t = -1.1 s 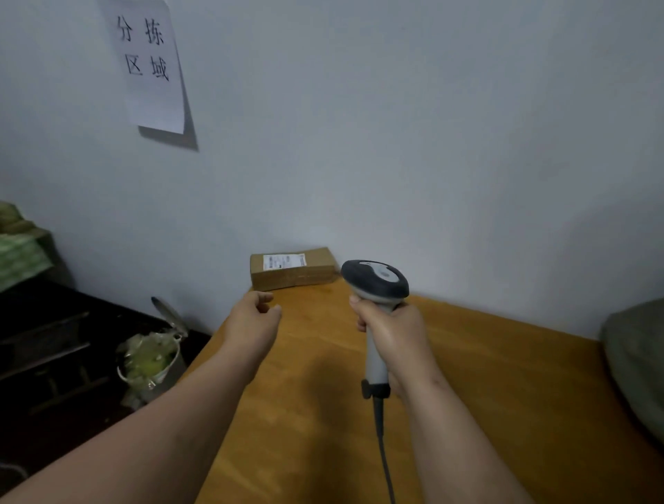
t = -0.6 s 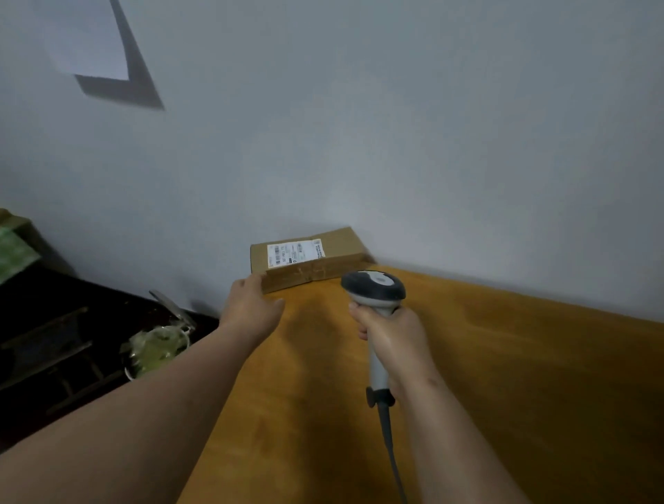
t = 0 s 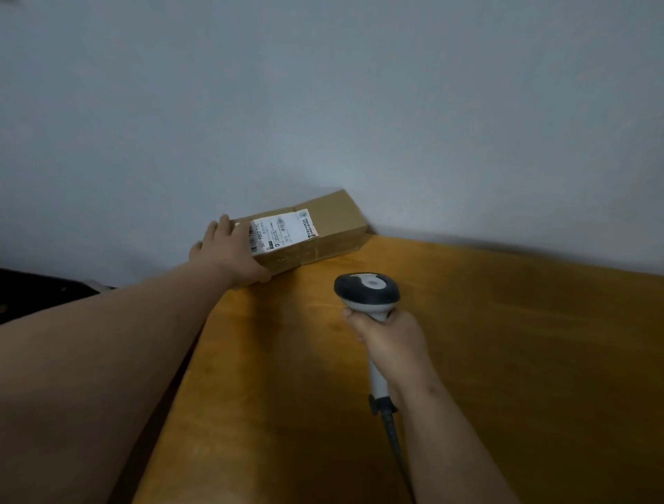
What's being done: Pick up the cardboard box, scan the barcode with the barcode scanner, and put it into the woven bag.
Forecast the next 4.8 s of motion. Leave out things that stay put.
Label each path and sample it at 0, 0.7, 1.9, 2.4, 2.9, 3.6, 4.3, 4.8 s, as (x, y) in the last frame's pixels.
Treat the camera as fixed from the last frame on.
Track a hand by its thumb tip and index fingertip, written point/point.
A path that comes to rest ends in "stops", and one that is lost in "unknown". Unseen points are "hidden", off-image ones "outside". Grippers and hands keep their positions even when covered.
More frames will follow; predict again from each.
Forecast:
long cardboard box with white label: (295, 233) (315, 281) hidden hidden hidden hidden hidden hidden
gray and black barcode scanner: (371, 318) (388, 377) hidden hidden hidden hidden hidden hidden
left hand: (275, 273)/(246, 216) (322, 369)/(247, 318) unknown
right hand: (343, 311)/(351, 313) (350, 358)/(357, 354) unknown

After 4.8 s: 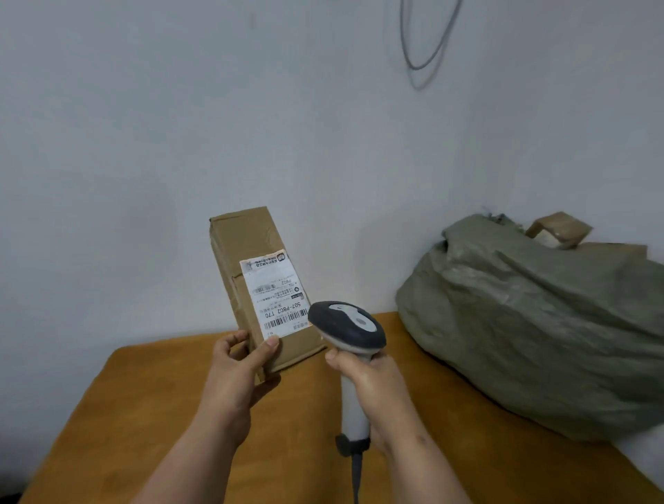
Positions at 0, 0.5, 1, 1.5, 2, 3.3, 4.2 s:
long cardboard box with white label: (266, 289) (524, 242) (537, 171) (537, 200) (546, 207) (546, 207) hidden
gray and black barcode scanner: (351, 355) (624, 318) (623, 229) (580, 229) (579, 229) (569, 332) (292, 429)
left hand: (276, 340)/(255, 330) (544, 288)/(497, 266) (528, 195)/(502, 171) (535, 185)/(516, 185) (523, 195)/(520, 196) (448, 292)/(448, 296) (206, 410)/(205, 424)
right hand: (322, 354)/(327, 338) (586, 310)/(594, 293) (595, 220)/(599, 219) (558, 222)/(558, 221) (558, 222)/(560, 218) (539, 319)/(537, 328) (269, 422)/(277, 427)

